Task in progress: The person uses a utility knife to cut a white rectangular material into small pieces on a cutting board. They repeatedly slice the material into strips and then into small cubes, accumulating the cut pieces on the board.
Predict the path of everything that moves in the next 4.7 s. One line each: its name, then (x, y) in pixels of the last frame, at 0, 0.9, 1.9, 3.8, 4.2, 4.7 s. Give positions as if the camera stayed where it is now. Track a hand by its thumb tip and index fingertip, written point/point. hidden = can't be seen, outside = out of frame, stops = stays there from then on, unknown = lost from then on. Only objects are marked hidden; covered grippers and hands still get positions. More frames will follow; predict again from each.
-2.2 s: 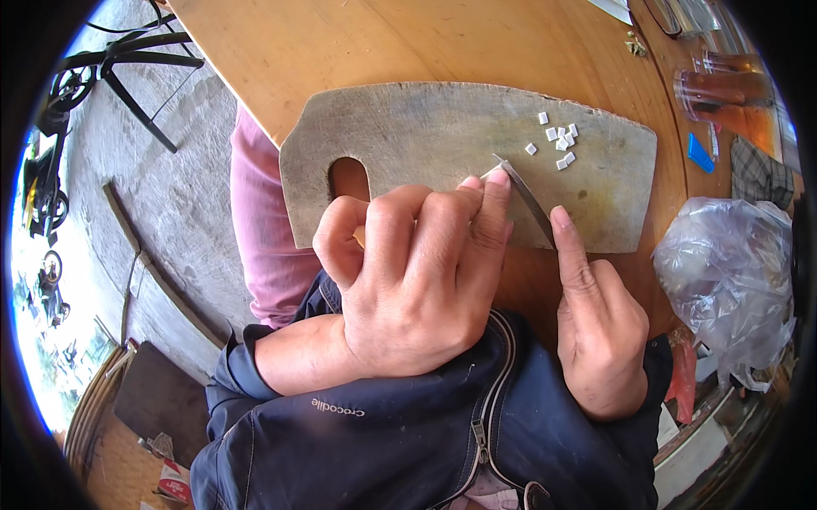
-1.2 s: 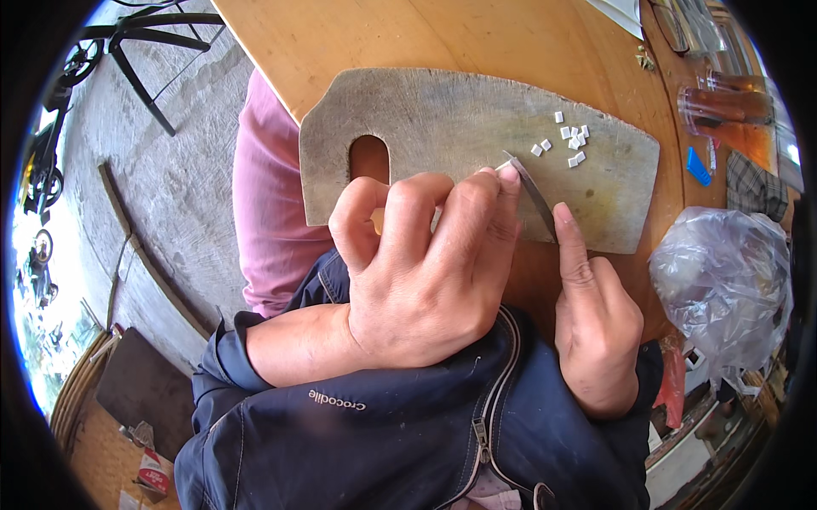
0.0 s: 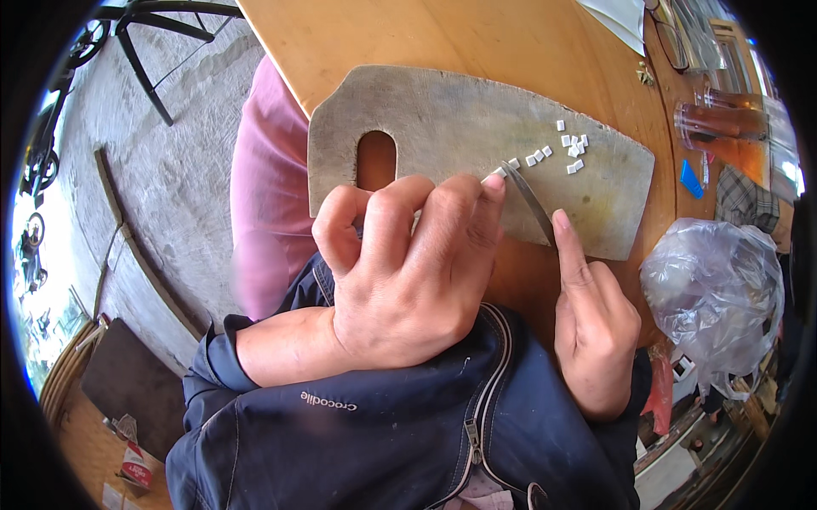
knife with blue handle: (536, 208) (539, 213) (523, 219) (538, 214) (566, 216) (630, 164)
short narrow white strip: (499, 172) (492, 182) (486, 189) hidden hidden hidden
left hand: (459, 234)/(494, 182) (441, 237)/(477, 193) (446, 242)/(472, 204) (402, 221)/(440, 192) (406, 216)/(446, 187) (415, 211)/(458, 184)
right hand: (564, 291)/(553, 213) (568, 293)/(555, 214) (558, 298)/(538, 224) (560, 279)/(556, 199) (586, 280)/(592, 208) (620, 239)/(637, 182)

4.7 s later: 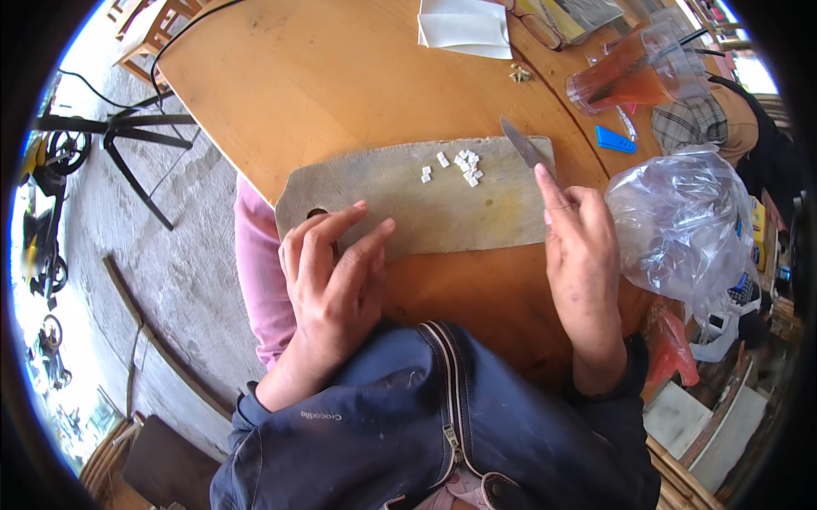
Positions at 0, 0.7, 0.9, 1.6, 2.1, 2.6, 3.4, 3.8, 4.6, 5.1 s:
knife with blue handle: (532, 156) (525, 159) (527, 155) (470, 189) (506, 187) (491, 196) (467, 199) (459, 192) (487, 217) (474, 189)
white rectangular sheet: (465, 37) (474, 31) (461, 20) (358, 124) (412, 192) (426, 197) stops
left hand: (368, 256)/(384, 227) (451, 53)/(452, 27) (442, 39)/(442, 26) (330, 186)/(323, 157) (396, 236)/(414, 204) (414, 236)/(427, 182) (430, 229)/(429, 172) (426, 228)/(426, 170) (427, 223)/(422, 169) (430, 227)/(430, 172)
right hand: (554, 221)/(539, 167) (542, 222)/(533, 165) (547, 216)/(541, 159) (502, 241)/(487, 187) (531, 228)/(521, 177) (514, 235)/(503, 178) (509, 263)/(483, 200) (501, 266)/(468, 197) (537, 300)/(505, 231) (527, 262)/(490, 198)

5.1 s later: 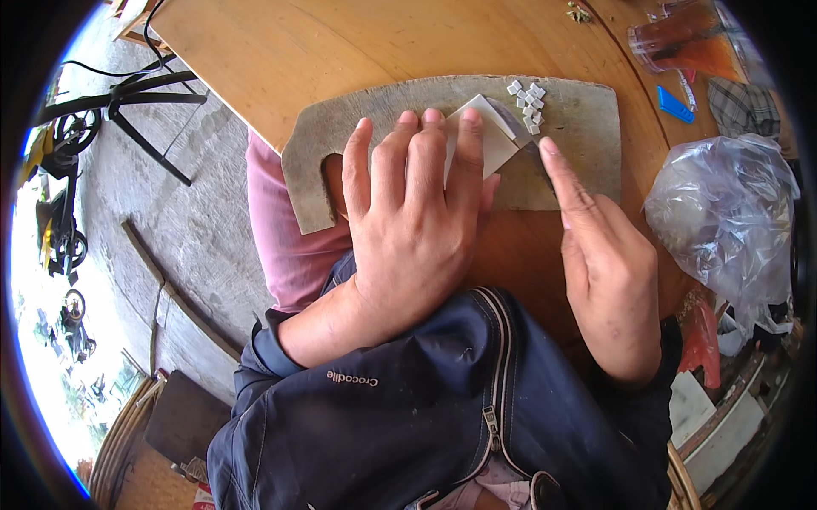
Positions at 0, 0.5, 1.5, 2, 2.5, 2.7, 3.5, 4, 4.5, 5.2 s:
knife with blue handle: (526, 138) (510, 130) (523, 144) (498, 132) (516, 176) (524, 181) (512, 139) (492, 148) (507, 171) (542, 166)
left hand: (470, 179)/(474, 113) (475, 185)/(468, 118) (479, 185)/(474, 121) (471, 187)/(472, 122) (449, 181)/(465, 120) (455, 181)/(461, 122) (460, 185)/(462, 127) (455, 189)/(462, 126) (448, 188)/(456, 124) (458, 192)/(454, 134)
right hand: (581, 230)/(547, 151) (565, 216)/(520, 136) (578, 231)/(539, 151) (552, 230)/(510, 147) (574, 276)/(538, 189) (590, 279)/(553, 196) (569, 242)/(525, 151) (549, 244)/(504, 160) (557, 265)/(519, 180) (601, 252)/(566, 175)

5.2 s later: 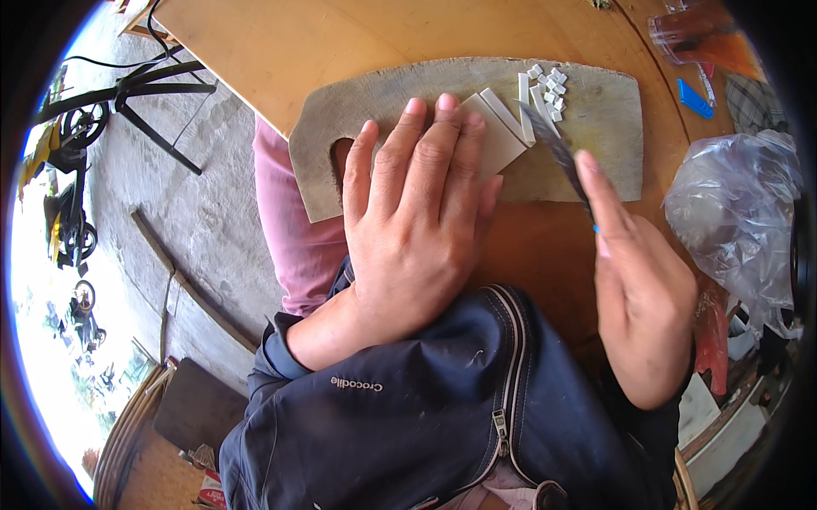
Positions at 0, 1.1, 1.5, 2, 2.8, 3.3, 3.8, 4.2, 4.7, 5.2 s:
knife with blue handle: (563, 156) (511, 141) (494, 129) (522, 171) (503, 141) (491, 137) (509, 170) (541, 191) (518, 164) (497, 144)
white rectangular sheet: (480, 143) (472, 147) (462, 146) (463, 147) (461, 153) (456, 154) (461, 152) stops
left hand: (475, 180)/(471, 119) (477, 180)/(473, 119) (466, 188)/(468, 124) (463, 185)/(461, 122) (470, 193)/(468, 132) (463, 190)/(468, 132) (460, 189)/(462, 132) (460, 191)/(457, 133) (458, 185)/(464, 134) (474, 191)/(463, 137)
right hand: (622, 248)/(589, 165) (573, 235)/(526, 146) (552, 241)/(510, 147) (584, 282)/(547, 186) (568, 244)/(518, 151) (547, 239)/(501, 148) (563, 275)/(525, 185) (609, 292)/(572, 204) (586, 257)/(541, 169) (565, 238)/(518, 150)

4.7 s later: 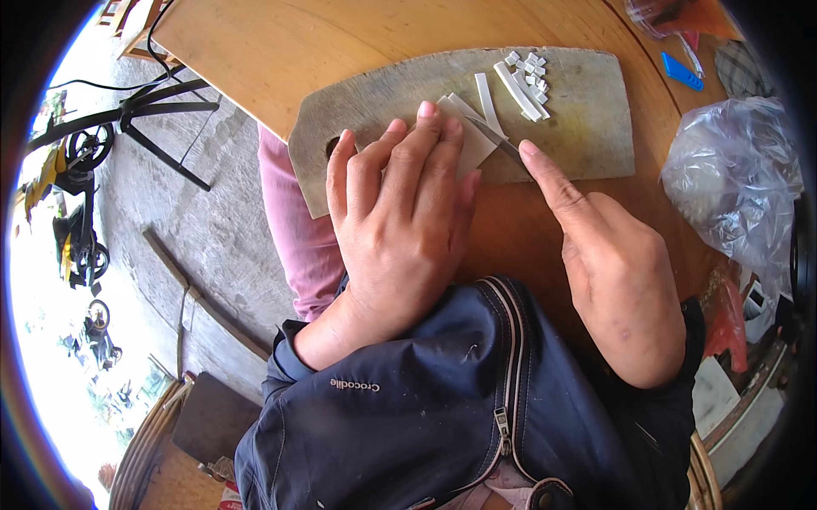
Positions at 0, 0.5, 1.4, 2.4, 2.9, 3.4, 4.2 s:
knife with blue handle: (508, 149) (486, 131) (495, 156) (525, 127) (476, 137) (468, 133) (558, 168)
white rectangular sheet: (457, 143) (454, 144) (456, 144) (452, 145) (449, 151) (449, 151) (449, 157)
left hand: (453, 175)/(453, 125) (469, 180)/(453, 128) (454, 185)/(444, 132) (457, 179)/(448, 129) (458, 182)/(446, 135) stops
right hand: (585, 236)/(529, 150) (563, 218)/(505, 134) (562, 260)/(512, 170) (585, 219)/(540, 129) (546, 225)/(490, 140) (537, 237)/(481, 147) (618, 263)/(571, 173)

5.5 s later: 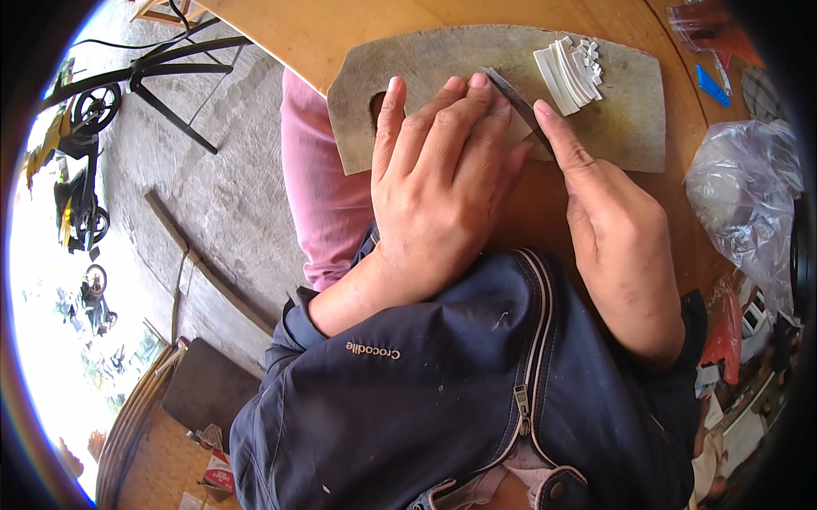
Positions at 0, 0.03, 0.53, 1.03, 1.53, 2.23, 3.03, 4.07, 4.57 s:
knife with blue handle: (526, 112) (525, 111) (525, 115) (587, 175) (555, 119) (518, 109) (571, 168) (510, 113) (506, 116)
left hand: (504, 148)/(504, 103) (502, 148)/(504, 103) (492, 160)/(503, 102) (494, 167)/(503, 110) (496, 164)/(498, 125) (499, 164)/(502, 123) (497, 161)/(499, 122) (499, 162)/(495, 124) (494, 163)/(490, 126)
right hand: (581, 196)/(539, 109) (580, 198)/(538, 110) (582, 229)/(539, 136) (647, 261)/(617, 174) (611, 204)/(572, 124) (576, 204)/(532, 111) (638, 258)/(600, 173) (574, 204)/(528, 117) (567, 222)/(521, 129)

